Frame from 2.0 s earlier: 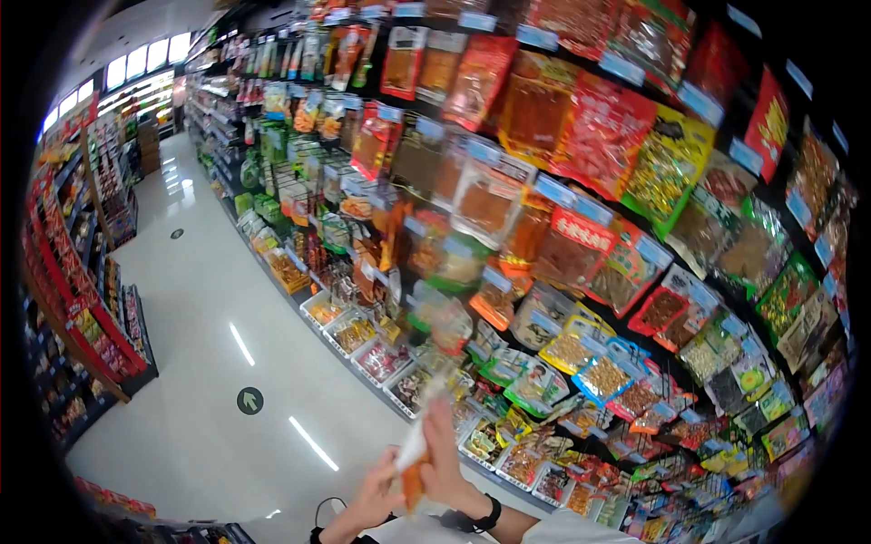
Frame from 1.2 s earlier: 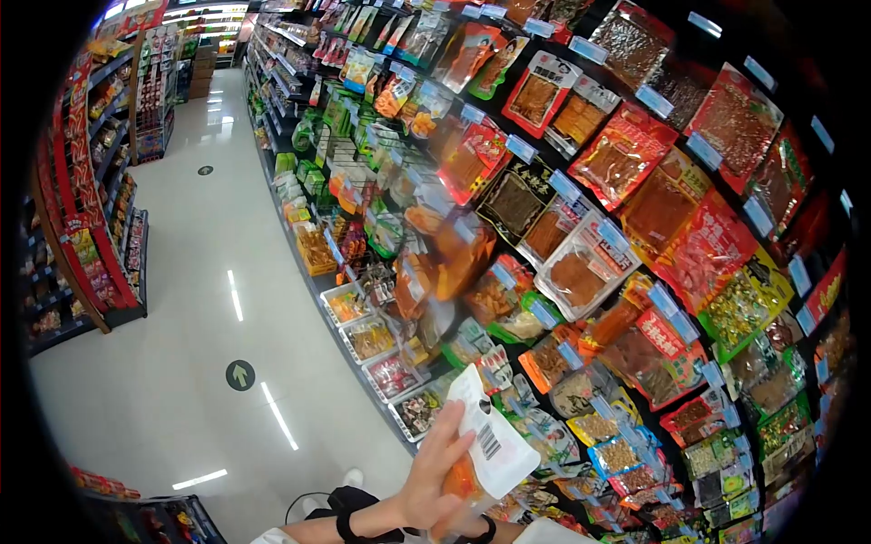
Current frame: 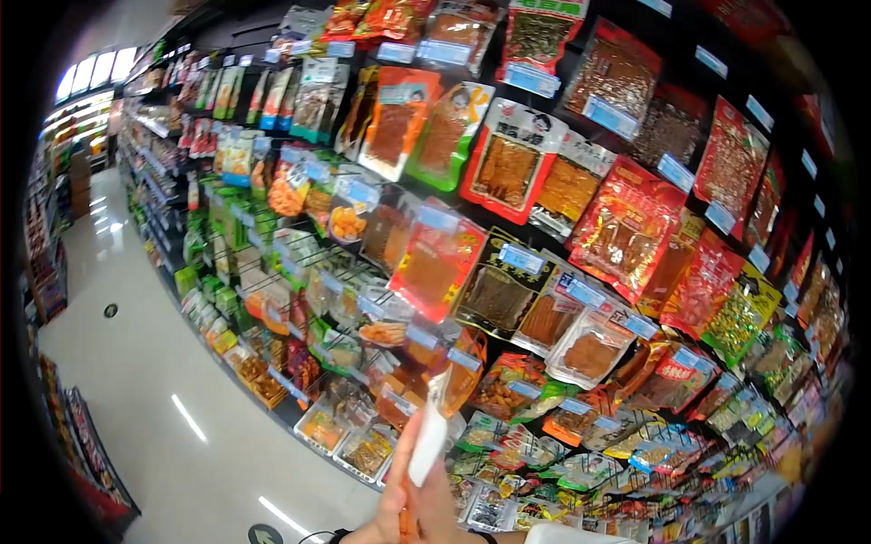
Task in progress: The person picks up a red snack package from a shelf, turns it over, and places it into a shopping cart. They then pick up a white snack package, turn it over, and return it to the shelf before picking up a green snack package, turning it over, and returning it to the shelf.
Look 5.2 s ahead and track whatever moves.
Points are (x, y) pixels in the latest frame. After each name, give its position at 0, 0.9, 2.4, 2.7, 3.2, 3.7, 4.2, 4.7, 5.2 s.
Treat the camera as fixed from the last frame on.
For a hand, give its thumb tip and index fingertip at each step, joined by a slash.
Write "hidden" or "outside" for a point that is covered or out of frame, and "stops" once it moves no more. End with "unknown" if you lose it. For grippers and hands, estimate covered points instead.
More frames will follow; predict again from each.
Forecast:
white-topped clear pack of orange dried tofu: (423, 456) (562, 342) (577, 186) (580, 189) (582, 183) (578, 186) (572, 183) (572, 182) (574, 189)
left hand: (407, 486)/(409, 415) (556, 314)/(564, 311) (559, 202)/(554, 159) (561, 208)/(557, 162) (562, 200)/(557, 152) (563, 201)/(557, 156) (562, 202)/(554, 160) (547, 219)/(546, 178) (532, 242)/(534, 215)
right hand: (402, 515)/(414, 483) (558, 370)/(597, 313) (578, 197)/(611, 180) (579, 203)/(616, 182) (582, 197)/(619, 173) (581, 196)/(615, 178) (574, 196)/(607, 179) (558, 216)/(589, 191) (544, 238)/(562, 217)

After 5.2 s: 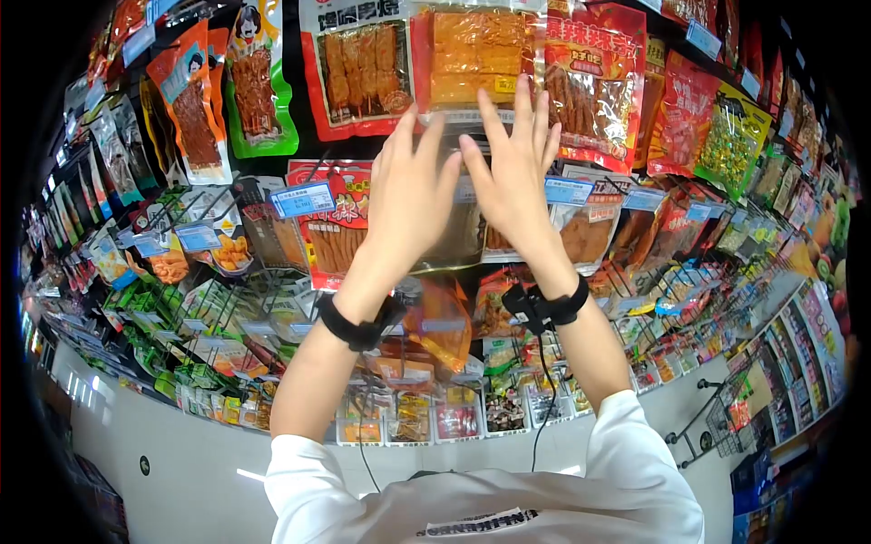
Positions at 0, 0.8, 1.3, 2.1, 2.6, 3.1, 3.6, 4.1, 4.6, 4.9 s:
left hand: (454, 161)/(435, 117) (538, 403)/(544, 389) (644, 521)/(650, 517) (716, 481)/(717, 479) (742, 471)/(743, 470) (774, 452)/(773, 451) (794, 414)/(792, 414) (803, 393)/(801, 394) (808, 383)/(807, 386) (805, 384)/(805, 389)
right hand: (468, 144)/(482, 99) (544, 396)/(542, 377) (648, 523)/(648, 515) (716, 483)/(715, 481) (744, 474)/(747, 471) (778, 451)/(782, 445) (795, 414)/(798, 411) (800, 397)/(803, 395) stops

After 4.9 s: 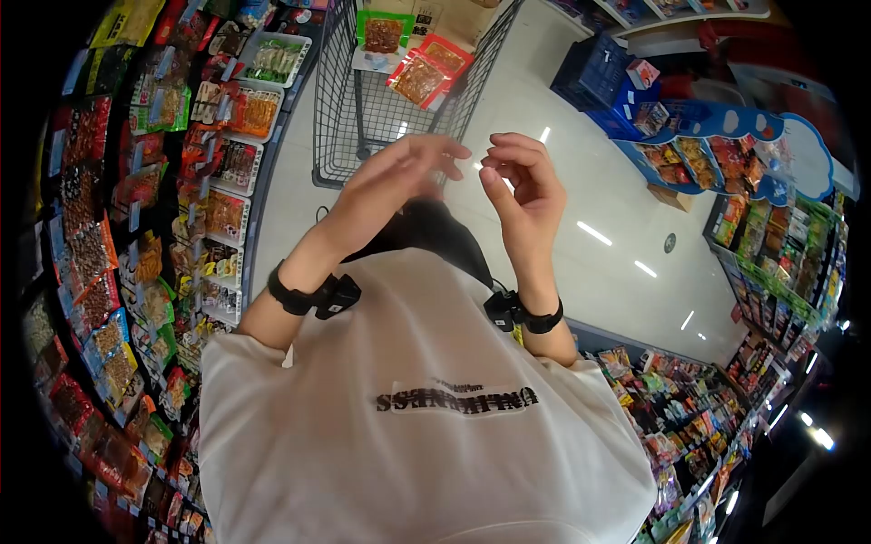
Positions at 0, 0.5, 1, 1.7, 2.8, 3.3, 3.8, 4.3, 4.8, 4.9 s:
left hand: (422, 156)/(449, 163) (450, 91)/(470, 103) (410, 56)/(415, 76) (376, 55)/(399, 61) (372, 68)/(397, 65) (211, 73)/(212, 67) (337, 53)/(340, 57) (396, 87)/(400, 94) (377, 132)/(384, 131) (375, 132)/(382, 132)
right hand: (483, 173)/(491, 151) (507, 123)/(513, 103) (463, 96)/(466, 72) (443, 87)/(445, 67) (443, 101)/(441, 84) (448, 98)/(447, 80) (437, 97)/(437, 95) (420, 105)/(419, 107) (434, 93)/(426, 98) (438, 92)/(429, 97)

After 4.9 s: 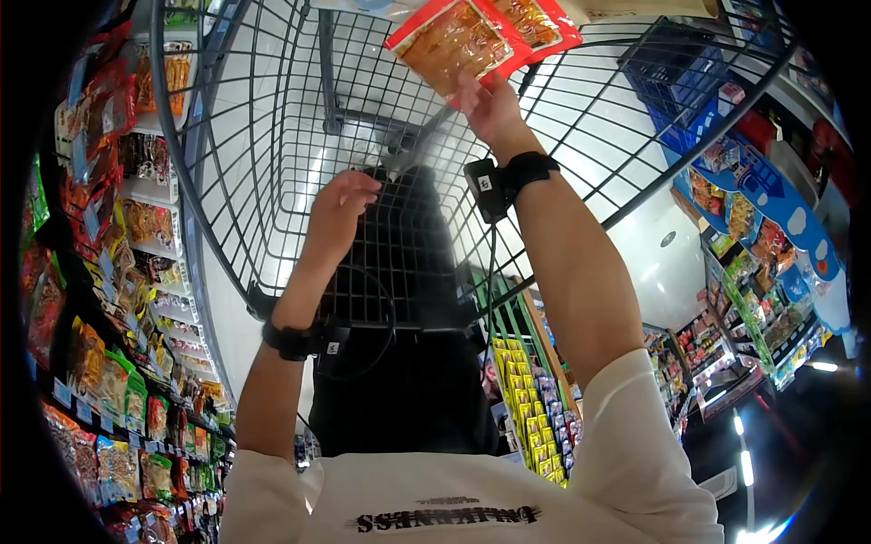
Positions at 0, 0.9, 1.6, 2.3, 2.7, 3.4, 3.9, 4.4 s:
red and white pack of snack skewers: (456, 48) (411, 145) outside outside outside (283, 529) (262, 534) outside
left hand: (361, 193)/(374, 186) (298, 172)/(319, 167) outside/(410, 529) outside outside (293, 526)/(283, 520) (268, 524)/(259, 515) (267, 542)/(263, 533)
right hand: (488, 74)/(467, 76) (449, 147)/(469, 139) (543, 525)/(566, 498) outside outside (283, 514)/(279, 508) (263, 524)/(256, 519) (253, 525)/(246, 518)

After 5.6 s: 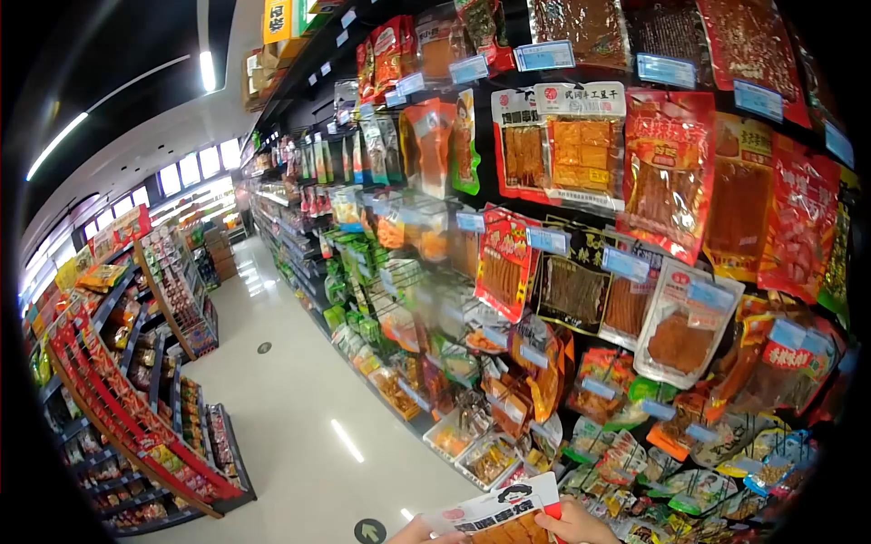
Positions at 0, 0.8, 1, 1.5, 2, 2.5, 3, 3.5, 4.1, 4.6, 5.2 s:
red and white pack of snack skewers: (504, 524) (482, 364) (452, 336) (476, 217) (501, 159) (508, 148) (512, 146) (510, 143) (516, 141) (508, 167) (508, 167)
left hand: (460, 536)/(470, 519) (423, 329)/(433, 334) (399, 286)/(416, 286) (419, 178)/(435, 186) (450, 117)/(465, 121) (456, 106)/(472, 110) (465, 114)/(461, 103) (486, 129)/(471, 95) (490, 137)/(482, 105) (467, 231)/(473, 196) (493, 256)/(492, 206)
right hand: (533, 515)/(530, 521) (494, 349)/(504, 345) (451, 323)/(459, 320) (466, 183)/(481, 183) (497, 116)/(501, 131) (505, 102)/(507, 113) (514, 115)/(541, 103) (498, 138)/(501, 106) (507, 149)/(514, 121) (500, 232)/(513, 206) (539, 257)/(566, 221)

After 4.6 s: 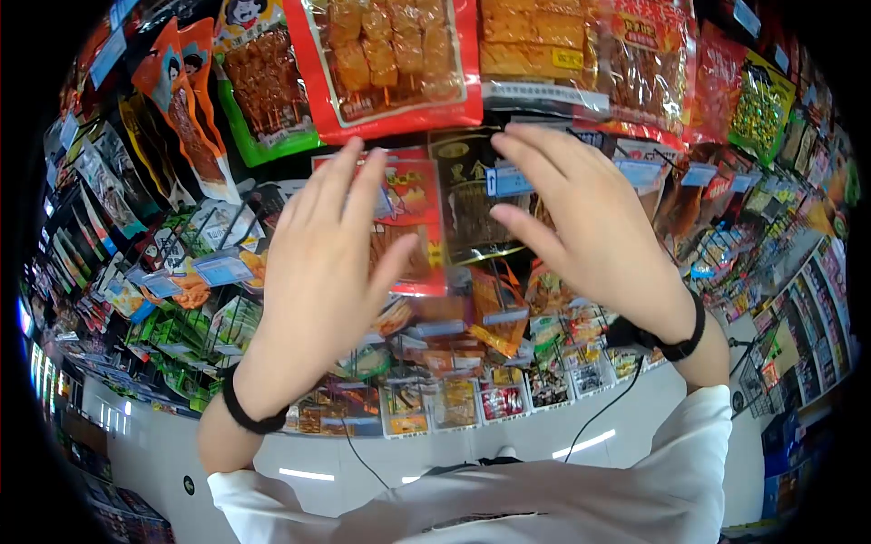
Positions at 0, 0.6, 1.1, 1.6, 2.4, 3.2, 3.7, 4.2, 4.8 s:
left hand: (392, 237)/(374, 153) (482, 255)/(436, 158) (553, 220)/(488, 156) (568, 232)/(501, 156) (504, 257)/(453, 187) (353, 287)/(327, 257) (571, 511)/(576, 501) (654, 487)/(654, 477) (698, 467)/(695, 465)
right hand: (509, 210)/(512, 145) (558, 216)/(582, 142) (570, 219)/(579, 158) (571, 220)/(581, 158) (552, 261)/(588, 178) (413, 306)/(442, 236) (593, 481)/(585, 471) (701, 500)/(697, 493) (733, 456)/(730, 451)

